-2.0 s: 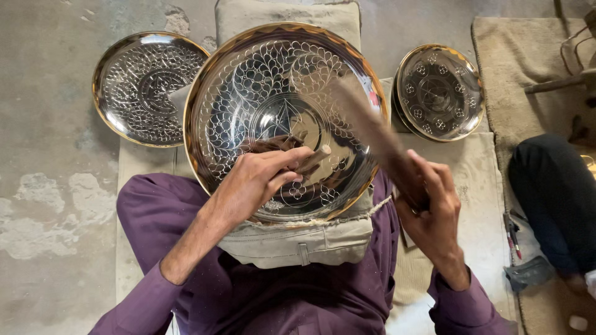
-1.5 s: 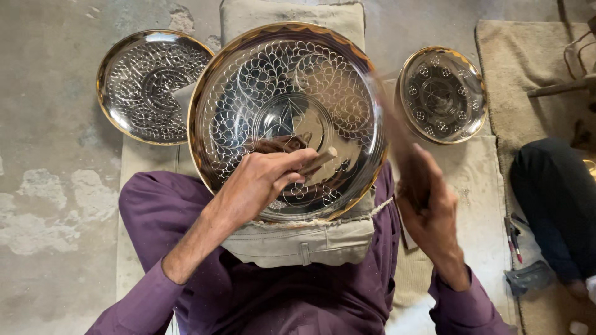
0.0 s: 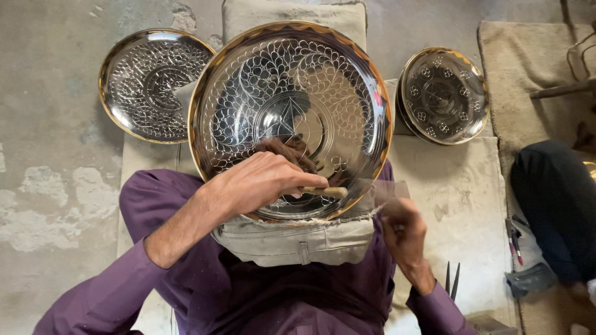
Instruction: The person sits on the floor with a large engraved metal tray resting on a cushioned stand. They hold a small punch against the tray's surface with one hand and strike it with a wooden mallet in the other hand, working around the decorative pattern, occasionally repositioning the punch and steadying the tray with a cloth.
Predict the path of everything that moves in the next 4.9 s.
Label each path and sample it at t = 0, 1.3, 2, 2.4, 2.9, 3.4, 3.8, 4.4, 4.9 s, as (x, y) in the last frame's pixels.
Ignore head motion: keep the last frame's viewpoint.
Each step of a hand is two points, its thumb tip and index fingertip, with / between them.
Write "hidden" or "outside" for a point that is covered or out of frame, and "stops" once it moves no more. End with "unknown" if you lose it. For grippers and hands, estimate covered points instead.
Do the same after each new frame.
long wooden mallet: (391, 203) (369, 155) (343, 138) (320, 101) (378, 144) (399, 140) (375, 143) (365, 166) (371, 171)
small engraving punch: (321, 191) (306, 166) (272, 162) (257, 165) (306, 158) (308, 159) (307, 160) (309, 168) (312, 169)
left hand: (284, 185)/(327, 177) (286, 178)/(305, 150) (272, 170)/(268, 146) (273, 177)/(252, 158) (295, 177)/(303, 143) (295, 177)/(305, 147) (294, 177)/(302, 147) (299, 185)/(310, 154) (297, 185)/(310, 155)
right hand: (387, 215)/(398, 201) (399, 185)/(402, 154) (379, 144)/(358, 110) (374, 134)/(347, 89) (398, 187)/(404, 143) (403, 193)/(410, 150) (395, 183)/(401, 144) (390, 188)/(395, 163) (397, 202)/(405, 175)

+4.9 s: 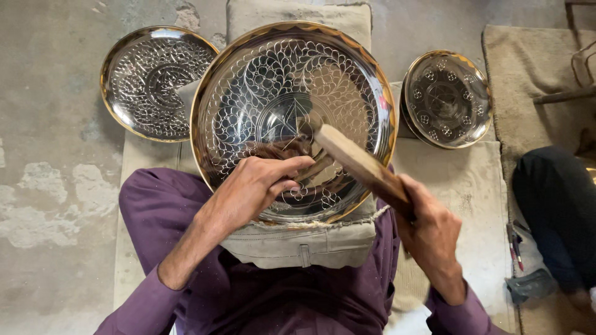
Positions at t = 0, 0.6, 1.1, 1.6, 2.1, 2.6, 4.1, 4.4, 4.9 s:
long wooden mallet: (372, 173) (420, 205) (416, 199) (390, 165) (377, 159) (371, 146) (380, 131) (375, 146) (376, 152)
small engraving punch: (314, 170) (319, 183) (297, 159) (304, 162) (301, 166) (290, 165) (294, 163) (292, 162) (296, 167)
left hand: (298, 187)/(312, 156) (297, 192)/(321, 169) (294, 177)/(304, 146) (293, 181)/(303, 149) (290, 180)/(302, 153) (285, 180)/(286, 151) (293, 184)/(293, 152) (290, 182)/(288, 153) (287, 183)/(297, 152)
right hand: (398, 206)/(407, 179) (393, 232)/(402, 210) (398, 235)/(407, 220) (402, 204)/(412, 164) (405, 171)/(400, 138) (391, 159)/(379, 122) (398, 162)/(389, 125) (394, 158)/(383, 124) (399, 164)/(388, 130)

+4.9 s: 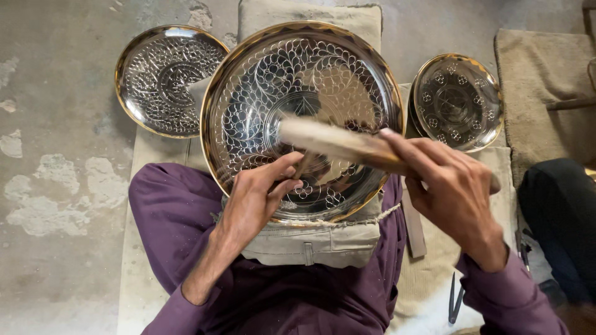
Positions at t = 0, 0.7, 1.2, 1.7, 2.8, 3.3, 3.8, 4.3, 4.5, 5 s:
long wooden mallet: (382, 154) (379, 185) (392, 187) (403, 148) (376, 137) (384, 151) (391, 158) (387, 151) (386, 132) (387, 149)
small engraving punch: (302, 166) (319, 183) (323, 182) (301, 164) (271, 169) (282, 171) (292, 164) (290, 166) (293, 164) (297, 164)
left hand: (292, 182)/(303, 151) (302, 196)/(321, 170) (293, 188)/(322, 169) (296, 184)/(302, 158) (281, 184)/(265, 161) (289, 179)/(280, 157) (293, 186)/(289, 154) stops
right hand: (405, 166)/(395, 132) (402, 216)/(412, 185) (400, 220)/(418, 192) (408, 191)/(419, 146) (384, 133)/(359, 117) (403, 154)/(370, 128) (414, 170)/(384, 133) (402, 160)/(386, 122) (400, 161)/(382, 126) (400, 169)/(386, 129)

